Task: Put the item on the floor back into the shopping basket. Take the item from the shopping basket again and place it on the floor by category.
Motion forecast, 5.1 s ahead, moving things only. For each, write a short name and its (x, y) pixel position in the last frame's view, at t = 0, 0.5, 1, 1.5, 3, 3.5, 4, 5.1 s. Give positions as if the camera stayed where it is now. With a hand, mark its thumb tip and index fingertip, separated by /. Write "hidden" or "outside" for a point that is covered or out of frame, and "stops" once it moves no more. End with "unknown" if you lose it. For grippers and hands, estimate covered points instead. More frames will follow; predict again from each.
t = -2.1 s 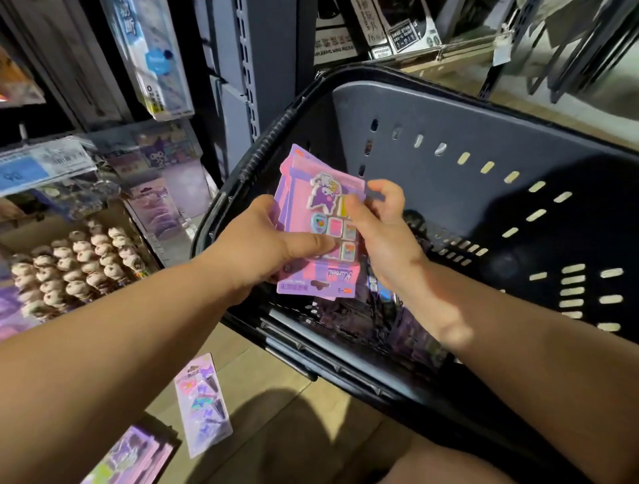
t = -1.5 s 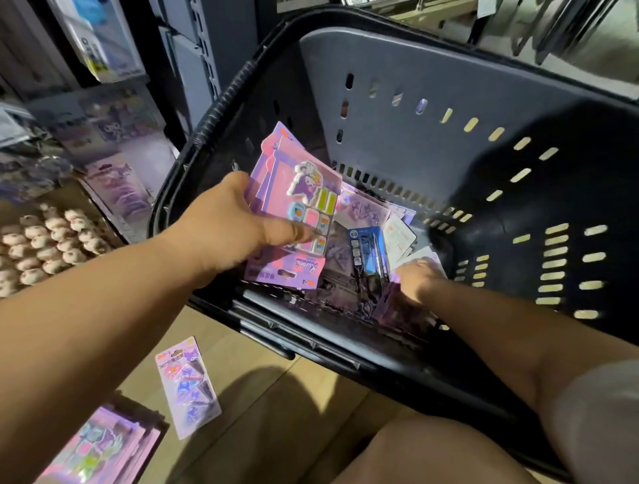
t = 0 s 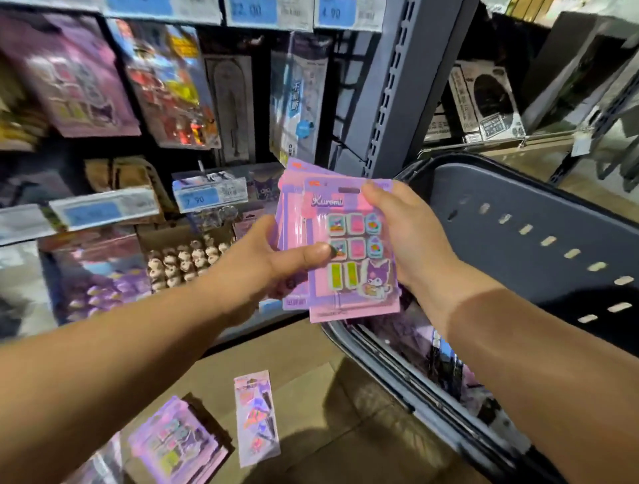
stack of pink eraser packs: (295, 230) (90, 347) (112, 431) (137, 454) hidden hidden hidden hidden
pink Kuromi eraser pack: (350, 250) (146, 339) (170, 420) (182, 445) hidden (228, 465) stops
blue mechanical pencil pack: (446, 361) (446, 361) (446, 361) (446, 361) (446, 361) (446, 361) (451, 353) (419, 283)
left hand: (341, 252)/(323, 234) (109, 345)/(145, 330) (136, 424)/(135, 436) (158, 472)/(154, 475) (395, 301)/(391, 293) (419, 314)/(402, 301) (408, 316)/(390, 306) (429, 301)/(409, 279)
right hand: (361, 186)/(357, 194) (148, 317)/(173, 290) (152, 429)/(169, 403) (156, 448)/(186, 434) (415, 244)/(413, 253) (465, 366)/(479, 381) (426, 362)/(450, 362) (450, 418)/(459, 408)

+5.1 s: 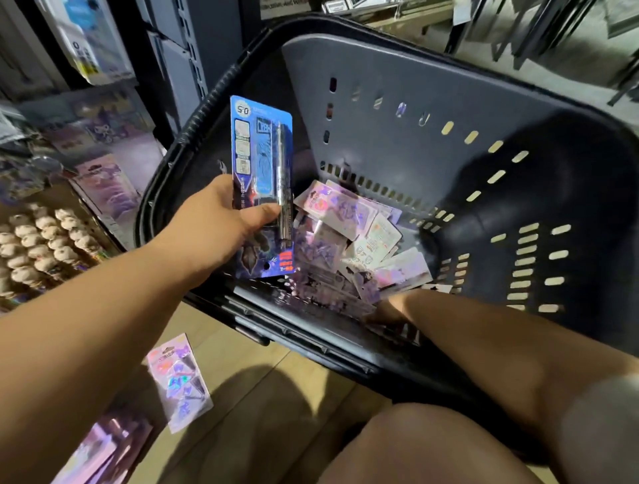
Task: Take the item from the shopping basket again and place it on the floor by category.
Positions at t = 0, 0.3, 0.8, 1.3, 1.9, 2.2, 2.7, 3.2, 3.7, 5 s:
blue mechanical pencil pack: (263, 188) (257, 189) (241, 192) (222, 183) (228, 173) (210, 144) (231, 111) (229, 118) (217, 113) outside
pink Kuromi eraser pack: hidden hidden (365, 296) (319, 239) (325, 179) (285, 172) (251, 188) (247, 192) (242, 189) (26, 155)
left hand: (284, 207)/(268, 190) (278, 207)/(261, 186) (264, 206)/(246, 189) (239, 189)/(223, 178) (242, 173)/(231, 156) (256, 153)/(252, 158) (283, 208)/(269, 181) (284, 214)/(265, 184) (274, 207)/(256, 179) (101, 137)/(112, 120)
right hand: (361, 318)/(373, 306) (368, 330)/(375, 332) (376, 283)/(368, 291) (335, 236)/(326, 228) (351, 182)/(331, 175) (312, 176)/(293, 169) (365, 230)/(369, 240) (350, 283)/(348, 289) (349, 261)/(354, 267) (194, 158)/(211, 180)

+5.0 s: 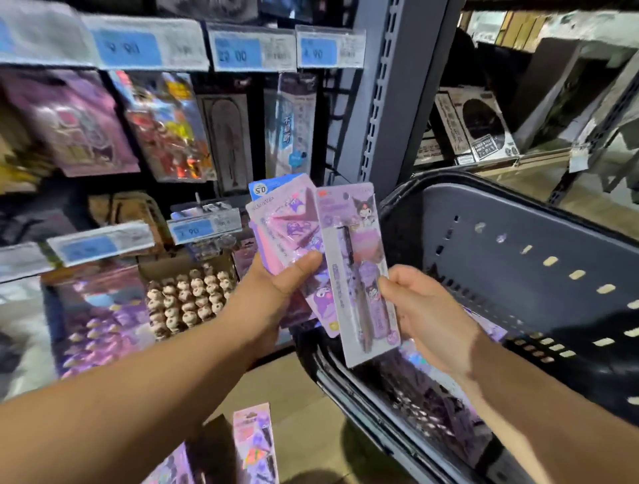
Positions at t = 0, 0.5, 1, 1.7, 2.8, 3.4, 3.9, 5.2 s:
blue mechanical pencil pack: (266, 188) outside outside outside (61, 426) (45, 437) outside outside
pink Kuromi eraser pack: (270, 259) (32, 349) outside outside (130, 460) (131, 471) (178, 438) outside
purple triangle clip pack: (298, 250) (96, 326) outside outside (233, 415) (239, 470) (234, 466) (234, 466)
purple Kuromi pen pack: (358, 273) (132, 333) (59, 478) outside outside stops
left hand: (319, 258)/(319, 242) (106, 331)/(103, 327) outside/(17, 474) outside (125, 461)/(129, 465) outside/(133, 461) (74, 483)/(80, 480) outside
right hand: (370, 279)/(383, 300) (160, 328)/(193, 345) (87, 465)/(86, 480) outside (217, 421)/(221, 418) (208, 423)/(215, 433) (183, 436)/(188, 426) (79, 483)/(92, 467)

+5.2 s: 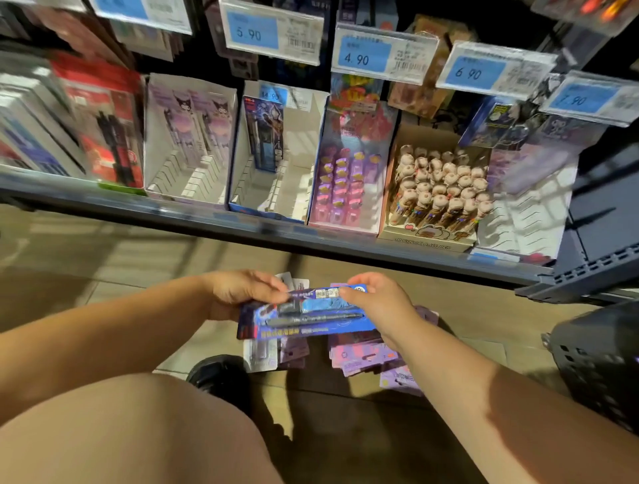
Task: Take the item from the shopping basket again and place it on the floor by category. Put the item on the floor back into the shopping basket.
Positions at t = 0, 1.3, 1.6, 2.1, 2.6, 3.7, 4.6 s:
blue mechanical pencil pack: (305, 312) (219, 315) (247, 327) hidden hidden hidden hidden
left hand: (290, 305)/(290, 301) (252, 291)/(244, 285) (399, 249)/(389, 243) outside outside outside outside
right hand: (337, 290)/(345, 284) (297, 284)/(288, 289) (425, 234)/(420, 246) outside outside outside outside

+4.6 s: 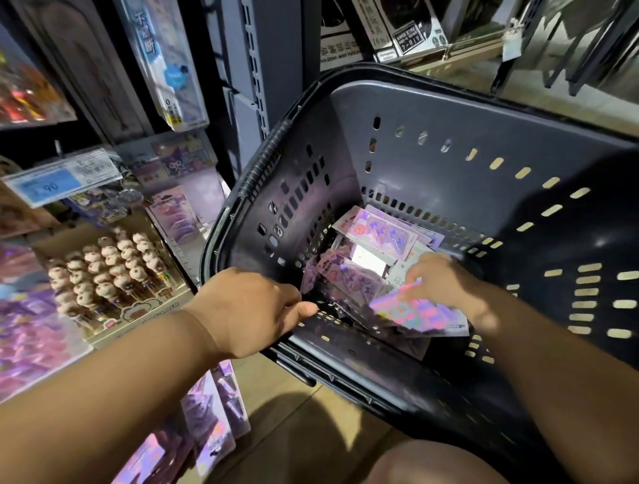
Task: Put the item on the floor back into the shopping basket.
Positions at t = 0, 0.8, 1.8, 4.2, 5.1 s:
pink Kuromi eraser pack: (417, 310) (327, 248) (311, 245) (153, 188) (220, 200)
purple Kuromi pen pack: (429, 314) (429, 314) (410, 313) (166, 206) (220, 219)
left hand: (313, 305)/(307, 299) (328, 277)/(314, 269) (318, 257)/(315, 250) (227, 241)/(225, 213) (290, 253)/(278, 232)
right hand: (397, 297)/(407, 295) (396, 282)/(407, 280) (426, 315)/(426, 309) (304, 266)/(300, 254) (340, 127)/(346, 125)

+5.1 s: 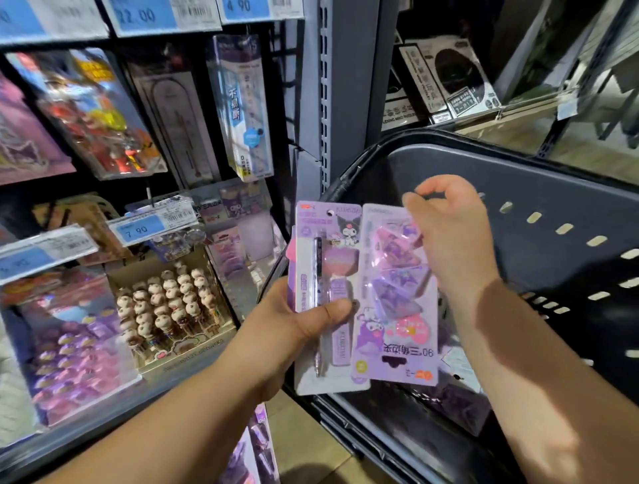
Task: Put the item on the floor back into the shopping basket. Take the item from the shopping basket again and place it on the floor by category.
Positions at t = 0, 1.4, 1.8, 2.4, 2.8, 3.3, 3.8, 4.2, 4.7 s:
purple Kuromi pen pack: (327, 297) (365, 226) (362, 226) (360, 225) (357, 222) (330, 203) (171, 180) outside (30, 408)
purple triangle clip pack: (397, 294) (355, 310) (352, 309) (353, 309) (349, 308) (326, 300) (203, 291) outside outside
pair of pink triangle clip packs: hidden (407, 323) (407, 356) (400, 354) (405, 359) (421, 266) (265, 207) (71, 302) (141, 408)
left hand: (357, 313)/(340, 287) (366, 325)/(382, 299) (365, 325)/(377, 296) (365, 325)/(381, 297) (362, 324)/(375, 291) (337, 314)/(346, 279) (212, 313)/(229, 274) outside/(25, 364) outside/(73, 465)
right hand: (408, 192)/(416, 191) (432, 344)/(438, 334) (427, 363)/(441, 354) (414, 358)/(418, 358) (428, 375)/(425, 372) (428, 298)/(419, 278) (306, 258)/(294, 248) (75, 354)/(95, 319) (124, 444)/(150, 413)

